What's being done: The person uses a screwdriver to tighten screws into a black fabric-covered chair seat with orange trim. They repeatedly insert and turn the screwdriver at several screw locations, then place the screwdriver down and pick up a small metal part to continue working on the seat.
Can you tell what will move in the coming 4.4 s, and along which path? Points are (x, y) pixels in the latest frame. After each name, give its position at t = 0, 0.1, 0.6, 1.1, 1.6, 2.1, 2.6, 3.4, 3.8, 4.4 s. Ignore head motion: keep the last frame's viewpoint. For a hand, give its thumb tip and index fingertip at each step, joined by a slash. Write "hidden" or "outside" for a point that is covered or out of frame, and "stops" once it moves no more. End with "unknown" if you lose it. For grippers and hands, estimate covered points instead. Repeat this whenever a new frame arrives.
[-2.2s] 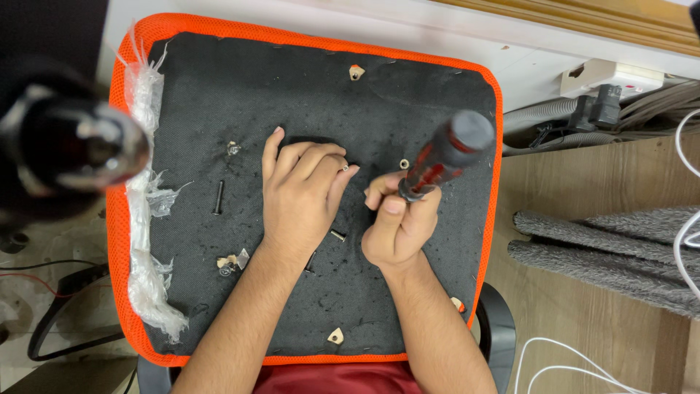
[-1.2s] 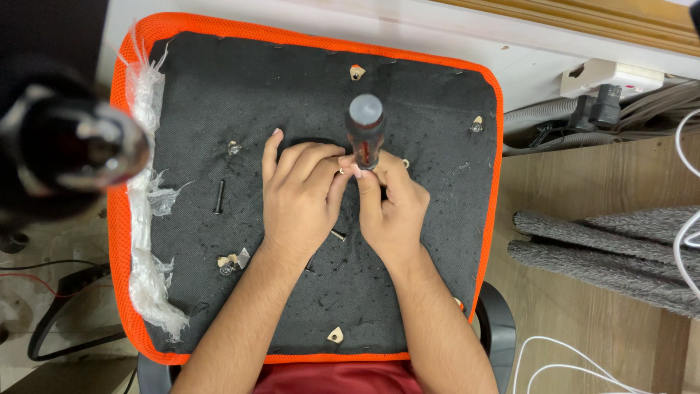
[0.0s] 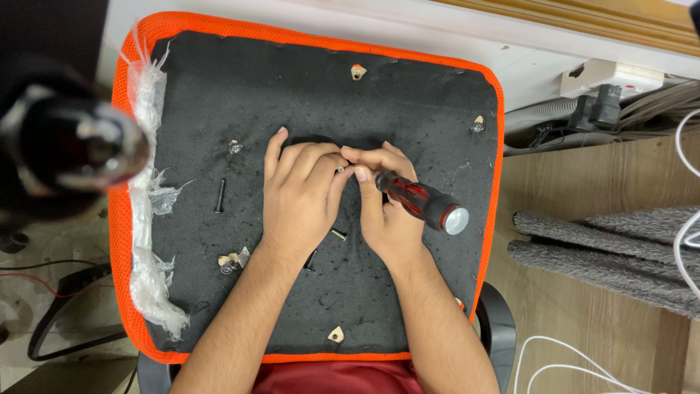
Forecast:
red and black screwdriver: (402, 192) (400, 194) (411, 182) (426, 179) (426, 179) (430, 179) (434, 179) (442, 184) (415, 219) (390, 215)
right hand: (357, 168)/(353, 157) (356, 169)/(354, 158) (362, 166)/(369, 158) (374, 162)/(369, 163) (377, 163)/(381, 160) (380, 165)/(382, 159) (383, 165)/(385, 159) (383, 169)/(391, 161) (359, 183)/(372, 175) (340, 187)/(357, 184)

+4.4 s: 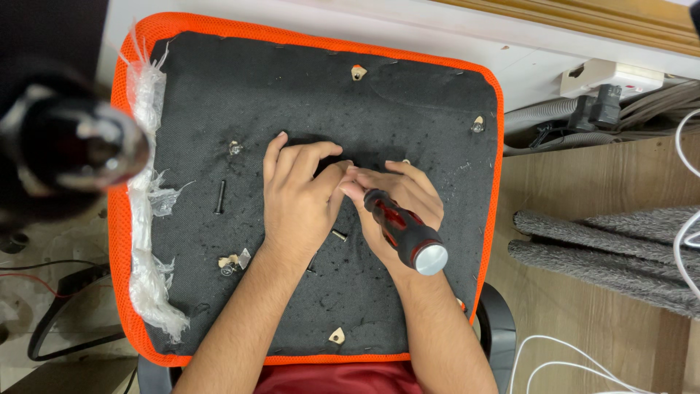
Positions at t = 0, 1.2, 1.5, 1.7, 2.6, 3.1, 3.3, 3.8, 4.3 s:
red and black screwdriver: (390, 216) (393, 201) (390, 205) (406, 192) (421, 177) (424, 159) (415, 170) (399, 171) (404, 161)
right hand: (340, 188)/(357, 184) (341, 179)/(358, 169) (344, 180)/(351, 169) (356, 176)/(354, 160) (358, 168)/(355, 159) (359, 166)/(358, 156) (354, 166)/(355, 158) stops

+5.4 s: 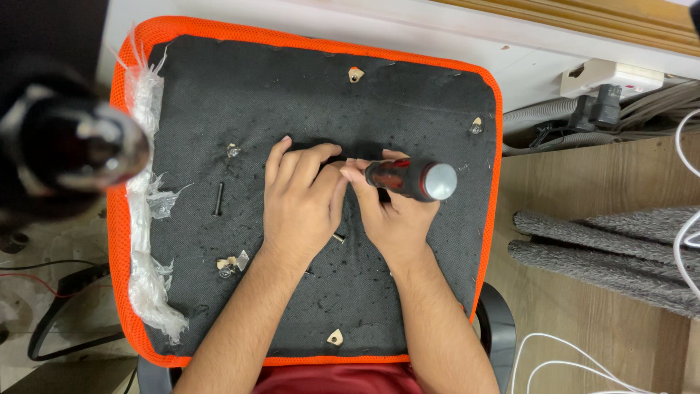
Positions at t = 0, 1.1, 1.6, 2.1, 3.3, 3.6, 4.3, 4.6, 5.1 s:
red and black screwdriver: (390, 175) (397, 192) (403, 188) (408, 190) (414, 166) (406, 186) (425, 174) (417, 176) (407, 178)
right hand: (349, 169)/(353, 166) (354, 178)/(351, 169) (355, 173)/(352, 164) (355, 173)/(351, 165) (356, 163)/(353, 162) (356, 174)/(348, 163) (372, 182)/(387, 138) (391, 183)/(386, 151) (368, 180)/(385, 157)

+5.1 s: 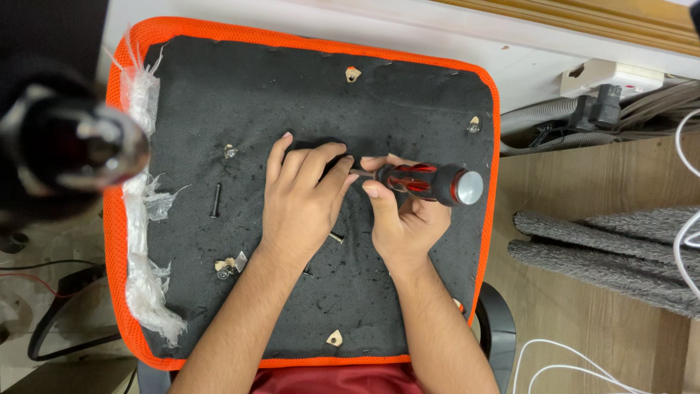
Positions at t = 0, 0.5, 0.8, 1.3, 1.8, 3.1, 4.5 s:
right hand: (369, 181)/(385, 158) (379, 184)/(393, 157) (376, 181)/(396, 161) (370, 184)/(395, 161) (367, 185)/(383, 161) (383, 177)/(389, 153) (375, 179)/(383, 152)

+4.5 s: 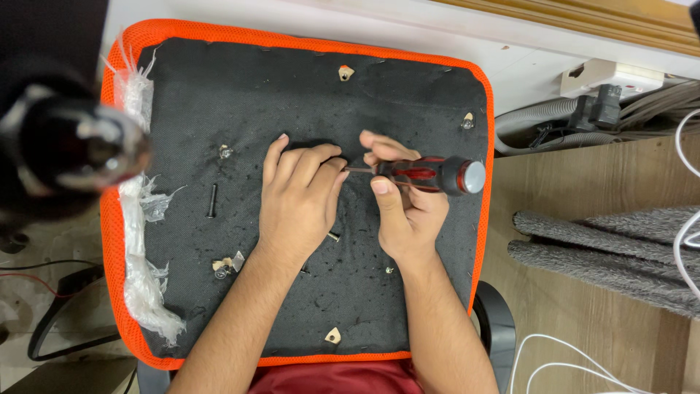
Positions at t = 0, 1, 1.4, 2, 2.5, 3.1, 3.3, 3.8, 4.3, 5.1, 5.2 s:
red and black screwdriver: (407, 172) (409, 181) (396, 188) (416, 182) (422, 182) (411, 183) (409, 185) (411, 183) (420, 182) (395, 185) (397, 185)
right hand: (372, 179)/(379, 152) (446, 191)/(410, 197) (446, 214)/(396, 192) (471, 157)/(443, 190) (493, 155)/(447, 194) (468, 152)/(431, 194) (431, 167)/(419, 197) (468, 161)/(438, 196) (505, 160)/(448, 193) (369, 187)/(377, 158) (369, 182)/(373, 160)

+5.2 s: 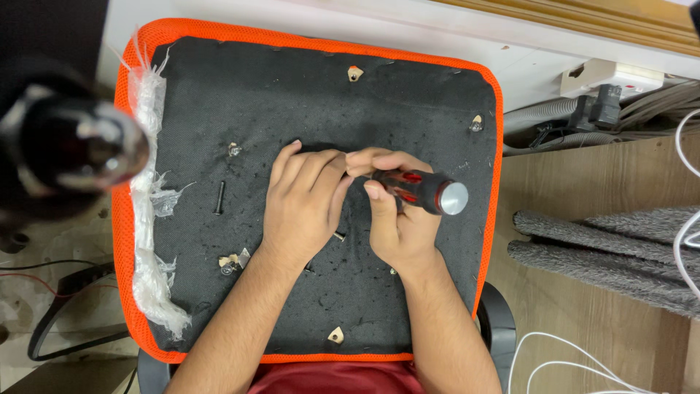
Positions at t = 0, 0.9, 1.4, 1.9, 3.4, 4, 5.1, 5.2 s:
red and black screwdriver: (400, 184) (416, 179) (419, 180) (422, 180) (411, 169) (420, 164) (427, 162) (424, 167)
left hand: (350, 176)/(346, 158) (353, 185)/(353, 164) (356, 184)/(356, 160) (355, 187)/(357, 161) (354, 191)/(348, 164) (353, 192)/(348, 161) (347, 185)/(346, 159) (341, 179)/(345, 158)
right hand: (372, 180)/(377, 159) (379, 175)/(372, 164) (384, 177)/(382, 160) (393, 183)/(389, 154) (380, 174)/(373, 152) (387, 173)/(388, 130) (444, 184)/(456, 130) (474, 204)/(463, 138)

